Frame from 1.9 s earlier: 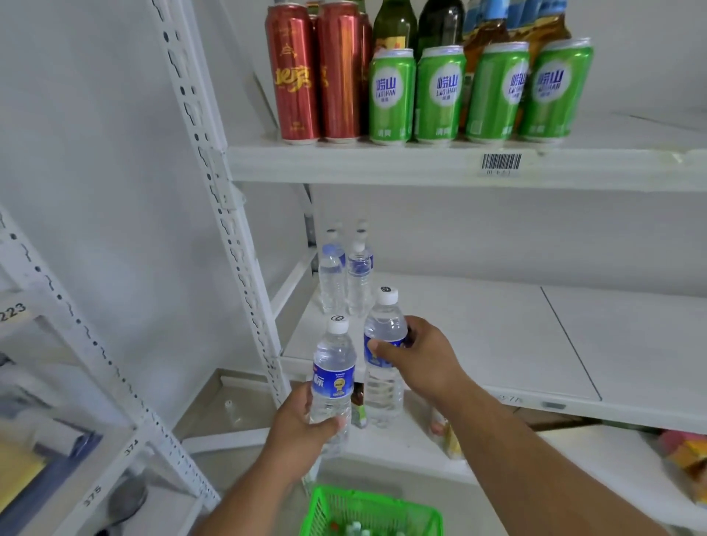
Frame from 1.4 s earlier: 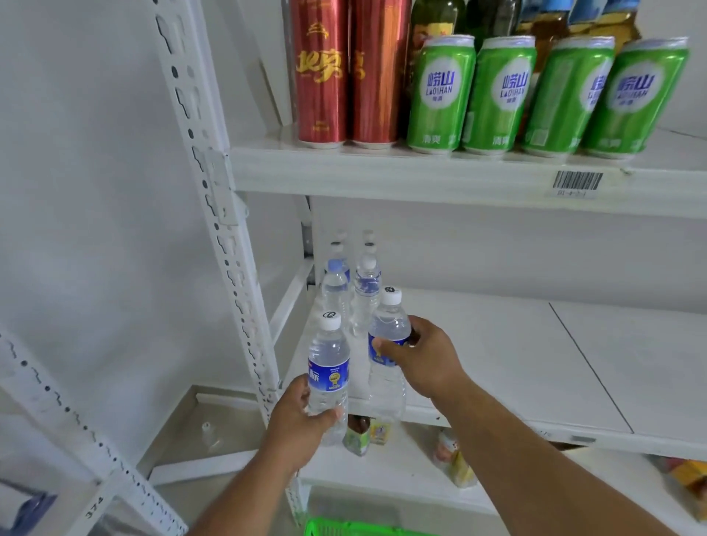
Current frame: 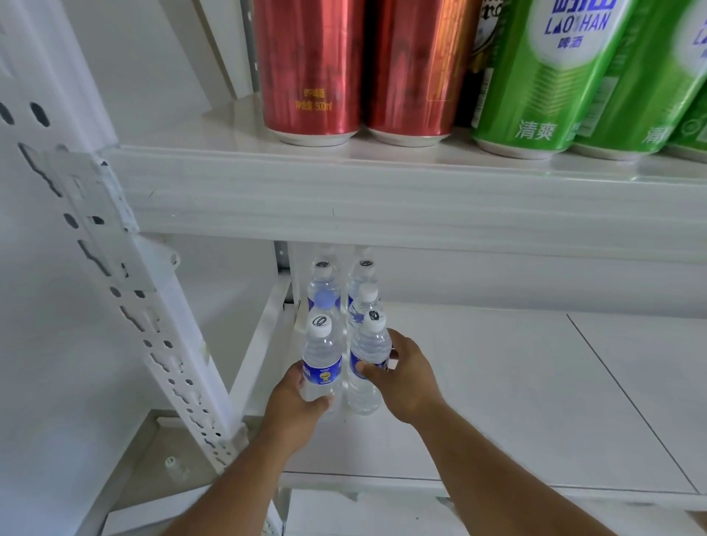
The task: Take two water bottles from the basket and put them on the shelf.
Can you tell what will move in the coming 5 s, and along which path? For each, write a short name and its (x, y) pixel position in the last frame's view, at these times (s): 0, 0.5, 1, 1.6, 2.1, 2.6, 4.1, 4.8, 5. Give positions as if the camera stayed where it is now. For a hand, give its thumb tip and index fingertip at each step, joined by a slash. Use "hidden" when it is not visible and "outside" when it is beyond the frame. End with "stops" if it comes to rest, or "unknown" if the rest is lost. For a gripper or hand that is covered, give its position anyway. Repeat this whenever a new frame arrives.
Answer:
left hand: (333, 398)/(322, 365) (328, 406)/(313, 364) (328, 464)/(306, 408) outside outside outside outside outside outside
right hand: (359, 366)/(366, 338) (359, 374)/(371, 349) (373, 453)/(404, 409) outside outside outside outside outside outside

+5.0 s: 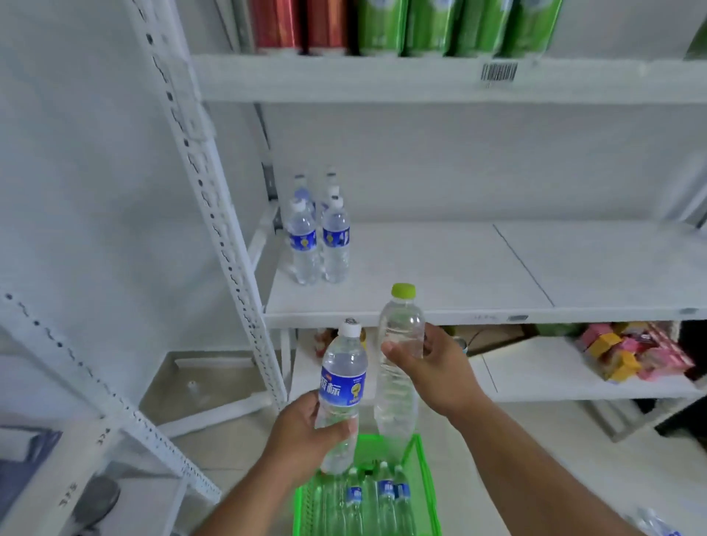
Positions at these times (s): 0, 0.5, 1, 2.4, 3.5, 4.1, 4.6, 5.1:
blue-label water bottle with scribbled white cap: (341, 395) (380, 344) (391, 333) (301, 267) stops
clear bottle with green cap: (399, 360) (458, 306) (459, 295) (341, 260) stops
left hand: (353, 435)/(345, 410) (408, 375)/(388, 349) (416, 356)/(407, 334) (314, 278)/(303, 262) (313, 287)/(296, 268) (310, 309)/(292, 288) (348, 381)/(318, 357) (367, 494)/(338, 467)
right hand: (387, 345)/(395, 343) (453, 292)/(457, 284) (457, 280)/(460, 266) (329, 253)/(338, 236) (333, 267)/(348, 248) (338, 290)/(351, 275) (377, 370)/(391, 340) (419, 474)/(434, 451)

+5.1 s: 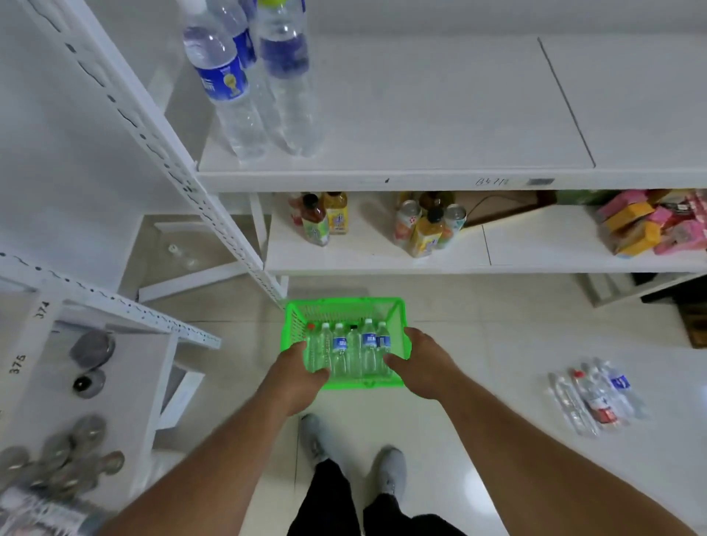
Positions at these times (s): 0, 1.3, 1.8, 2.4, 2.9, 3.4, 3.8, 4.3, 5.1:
blue-label water bottle with white cap: (339, 349) (339, 349) (339, 349) (338, 350) (329, 336) (314, 312) (295, 312) (340, 276) (388, 110)
clear bottle with black cap: (353, 350) (353, 350) (353, 350) (355, 350) (350, 341) (352, 304) (365, 302) (479, 251) (520, 32)
left hand: (328, 369)/(301, 341) (339, 356)/(329, 350) (341, 358)/(335, 355) (348, 356)/(334, 355) (338, 350)/(331, 344) (325, 339)/(314, 320) (314, 356)/(304, 320) (367, 329)/(348, 280) (413, 167)/(390, 126)
right hand: (385, 354)/(406, 330) (350, 343)/(358, 343) (353, 339)/(355, 341) (342, 334)/(353, 338) (339, 324)/(347, 328) (340, 286)/(346, 281) (342, 265)/(364, 243) (460, 175)/(463, 161) outside

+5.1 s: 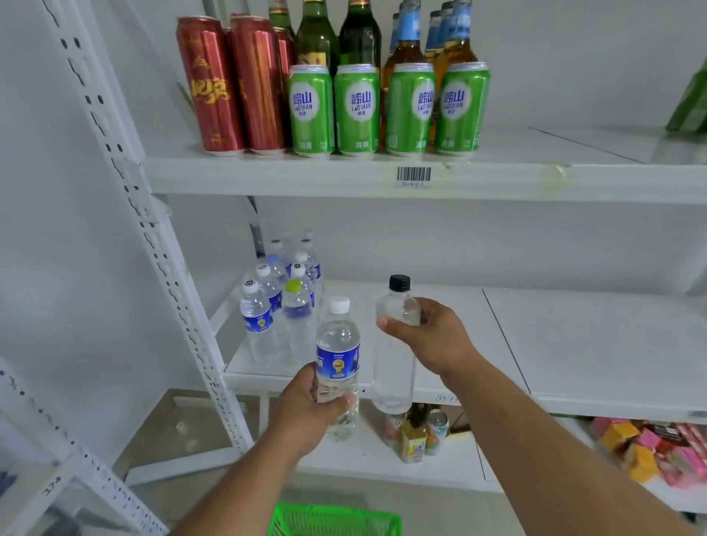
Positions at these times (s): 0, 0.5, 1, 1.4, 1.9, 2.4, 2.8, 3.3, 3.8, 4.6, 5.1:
blue-label water bottle with white cap: (337, 368) (345, 320) (353, 292) (352, 273) (347, 263) stops
clear bottle with black cap: (395, 344) (389, 302) (389, 280) (381, 270) (372, 269) stops
left hand: (352, 402)/(340, 374) (357, 345)/(349, 326) (362, 315)/(352, 301) (362, 290)/(350, 281) (354, 278)/(343, 271) (358, 285)/(340, 271) (357, 308)/(339, 288) (357, 355)/(351, 322) (341, 496)/(339, 447) outside/(247, 535) outside
right hand: (381, 319)/(392, 310) (379, 283)/(391, 278) (377, 268)/(389, 257) (371, 259)/(386, 249) (363, 258)/(379, 248) (367, 262)/(383, 256) (370, 294)/(387, 288) (361, 356)/(382, 330) (382, 490)/(398, 458) outside outside

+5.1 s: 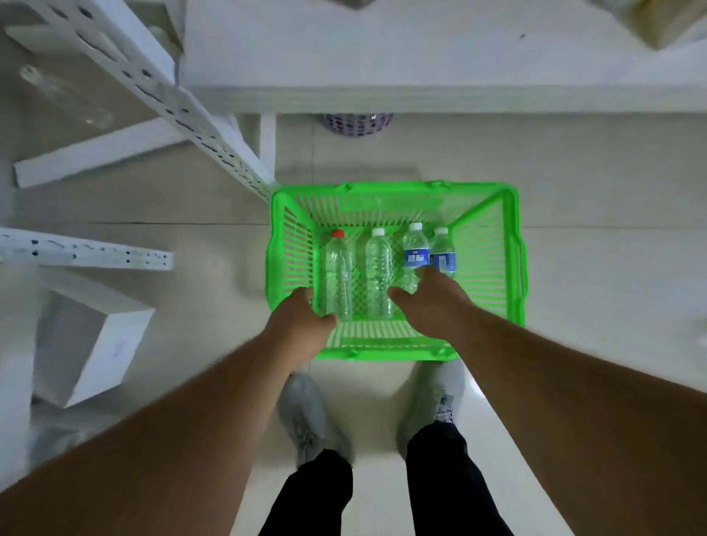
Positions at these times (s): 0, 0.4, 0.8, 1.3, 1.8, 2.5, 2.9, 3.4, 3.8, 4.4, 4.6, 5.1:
clear bottle with red cap: (337, 275) (337, 275) (343, 278) (332, 248) hidden hidden hidden hidden hidden hidden hidden hidden
unlabelled clear bottle with white cap: (379, 273) (379, 273) (374, 271) (438, 200) hidden hidden hidden hidden hidden hidden hidden hidden
left hand: (337, 317)/(312, 298) (353, 285)/(321, 278) (360, 291)/(329, 288) (358, 302)/(340, 282) unknown
right hand: (388, 286)/(419, 278) (369, 253)/(391, 254) (363, 250)/(383, 255) (420, 146)/(451, 171) unknown

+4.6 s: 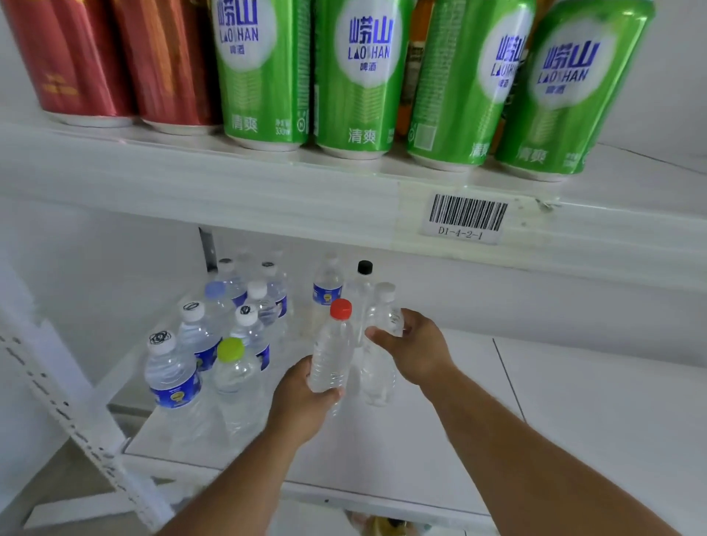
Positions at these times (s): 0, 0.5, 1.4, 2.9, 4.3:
clear bottle with red cap: (331, 356) (323, 323) (326, 316) (326, 316) hidden
unlabelled clear bottle with white cap: (380, 344) (363, 325) (361, 322) (363, 352) hidden
left hand: (343, 390)/(335, 370) (337, 348)/(327, 330) (329, 350)/(306, 324) outside outside
right hand: (368, 326)/(384, 314) (355, 316)/(370, 305) (354, 326)/(379, 311) outside outside

